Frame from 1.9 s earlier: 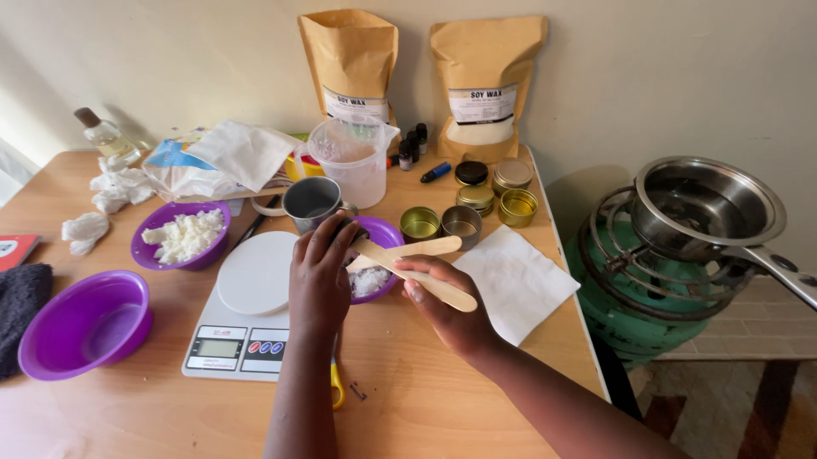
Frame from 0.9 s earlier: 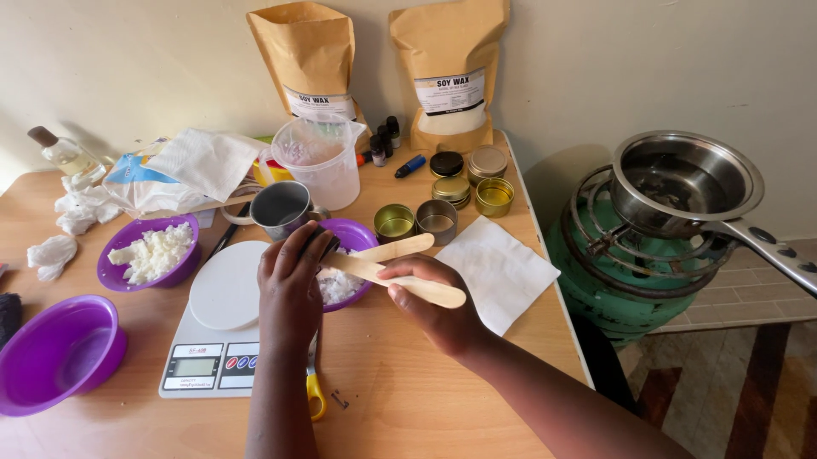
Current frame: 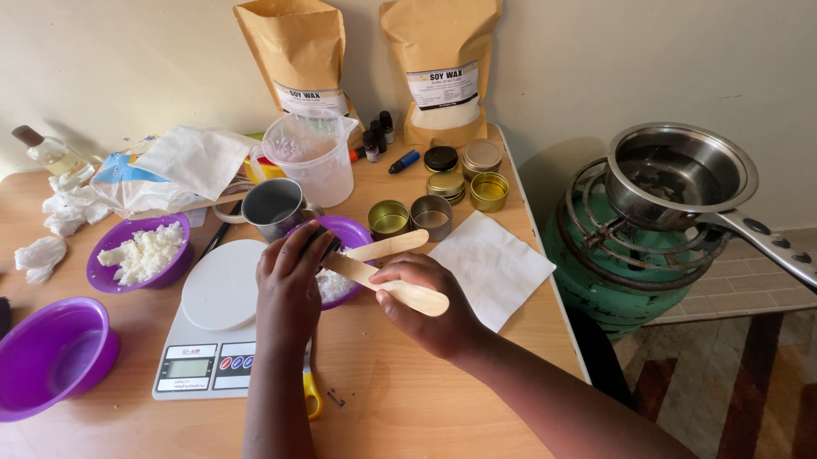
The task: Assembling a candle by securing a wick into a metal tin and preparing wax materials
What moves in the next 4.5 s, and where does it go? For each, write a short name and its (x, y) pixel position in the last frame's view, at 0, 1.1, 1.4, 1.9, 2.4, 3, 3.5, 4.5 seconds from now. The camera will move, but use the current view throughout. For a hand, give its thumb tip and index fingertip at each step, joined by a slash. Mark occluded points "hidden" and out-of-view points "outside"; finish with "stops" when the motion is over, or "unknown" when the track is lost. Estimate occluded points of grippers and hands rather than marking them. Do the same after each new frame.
small black tin with wax: (322, 250) (290, 245) (297, 243) (293, 247) (288, 244) (327, 249) (326, 249) (333, 250)
wooden craft stick: (386, 283) (391, 272) (381, 269) (385, 271) (398, 266) (394, 273) (389, 287) (401, 266)
left hand: (307, 264)/(330, 234) (295, 264)/(266, 225) (315, 261)/(275, 225) (309, 265)/(269, 233) (291, 261)/(267, 224) (315, 264)/(331, 233) (310, 267)/(329, 236) (318, 252)/(343, 236)
right hand: (378, 296)/(372, 281) (388, 280)/(380, 267) (384, 282)/(372, 266) (385, 286)/(373, 275) (396, 273)/(387, 263) (389, 278)/(382, 270) (381, 301)/(374, 291) (401, 266)/(390, 270)

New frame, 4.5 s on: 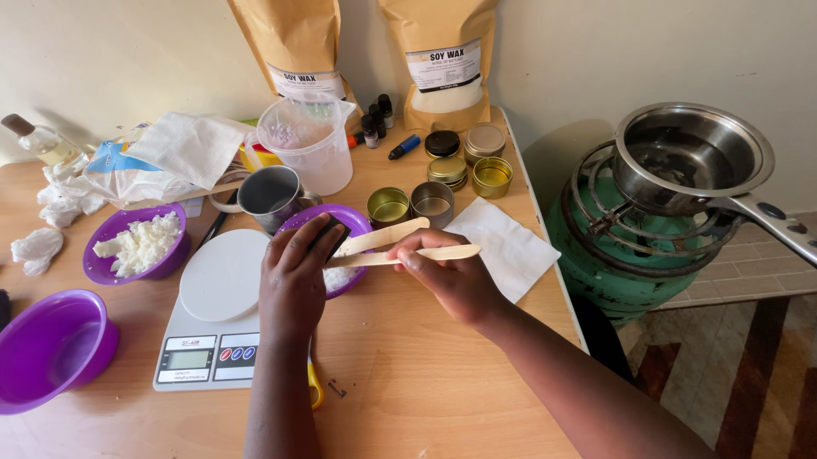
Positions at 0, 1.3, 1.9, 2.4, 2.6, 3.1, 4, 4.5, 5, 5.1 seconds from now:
small black tin with wax: (332, 240) (280, 236) (430, 336) stops
wooden craft stick: (402, 256) (417, 233) (416, 238) (339, 259) (254, 256) (271, 259) (266, 264) (252, 260) (265, 257) (270, 258)
wooden craft stick: (373, 238) (373, 238) (373, 238) (373, 238) (373, 238) (365, 245) (369, 233) (380, 225) (390, 235) (393, 247)
left hand: (317, 242)/(342, 226) (321, 248)/(251, 227) (434, 362)/(433, 291) (324, 264)/(329, 249) (281, 247)/(286, 264) (288, 245)/(299, 278) (284, 246)/(295, 279) (267, 245)/(282, 280) (277, 243)/(294, 281) (284, 244)/(299, 283)
right hand: (403, 256)/(391, 261) (432, 224)/(409, 228) (418, 241)/(422, 238) (379, 283)/(401, 225) (415, 227)/(434, 207) (408, 233)/(400, 246) (417, 232)/(404, 242) (434, 222)/(419, 234) (428, 234)/(421, 228) (417, 240)/(407, 231)

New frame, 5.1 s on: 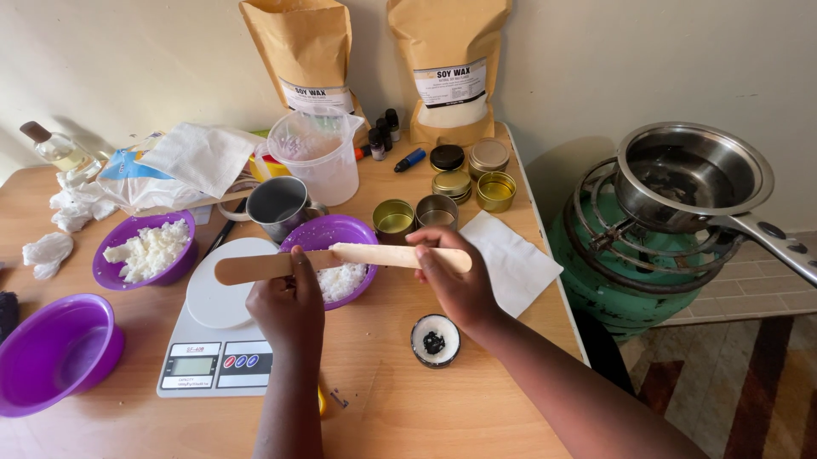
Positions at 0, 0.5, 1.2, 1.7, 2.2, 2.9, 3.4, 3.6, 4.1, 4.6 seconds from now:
wooden craft stick: (278, 264) (277, 267) (279, 266) (286, 266) (278, 269) (276, 280) (253, 283) stops
wooden craft stick: (400, 256) (391, 272) (397, 263) (388, 281) (399, 268) (393, 266) (379, 280) (362, 300) (369, 284) (385, 277)
left hand: (292, 251)/(305, 290) (293, 255)/(307, 282) (293, 252)/(303, 287) (305, 252)/(312, 283) (291, 252)/(304, 273) (267, 261)/(296, 264) (221, 267)/(266, 261) stops
right hand: (423, 251)/(413, 241) (399, 271)/(382, 258) (407, 264)/(392, 250) (398, 281)/(380, 265) (406, 266)/(391, 253) (400, 269)/(385, 247) (378, 294)/(364, 275) (369, 325)/(352, 298) (378, 309)/(363, 285) (382, 293)/(368, 267)

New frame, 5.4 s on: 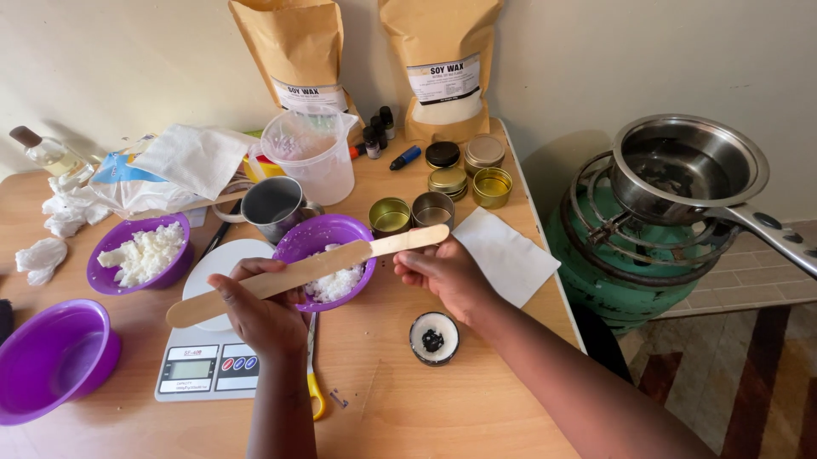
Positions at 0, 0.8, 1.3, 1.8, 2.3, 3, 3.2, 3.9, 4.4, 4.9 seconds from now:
wooden craft stick: (268, 283) (417, 365) (491, 263) (487, 271) (467, 296) (458, 304) (457, 300) (456, 298) (463, 298) (455, 298)
wooden craft stick: (387, 245) (369, 248) stops
left hand: (209, 278)/(277, 269) (393, 319)/(442, 360) (406, 312)/(411, 283) (446, 375)/(445, 304) (446, 366)/(444, 305) stops
right hand: (400, 257)/(409, 239) (381, 292)/(363, 314) (519, 198)/(505, 184) (531, 226)/(493, 245) (506, 272)/(475, 301) (482, 287)/(465, 317) (477, 281)/(463, 313) (484, 262)/(468, 303) (501, 277)/(478, 309) (474, 279)/(461, 310)

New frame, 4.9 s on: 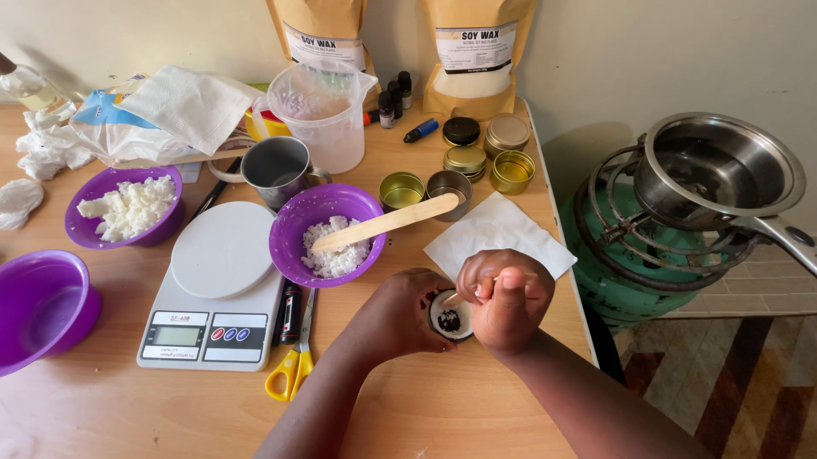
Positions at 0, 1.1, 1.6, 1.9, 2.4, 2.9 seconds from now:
wooden craft stick: (483, 287) (493, 296) (477, 282) (502, 282) (505, 282) (489, 286)
left hand: (449, 349)/(451, 292) (450, 350)/(451, 295) (460, 352)/(444, 289) (451, 350)/(466, 285) (469, 352)/(463, 288) (469, 353)/(460, 290)
right hand: (509, 268)/(485, 299) (524, 290)/(495, 312) (498, 253)/(479, 291) (562, 251)/(520, 288) (542, 264)/(505, 295) (516, 271)/(491, 300)

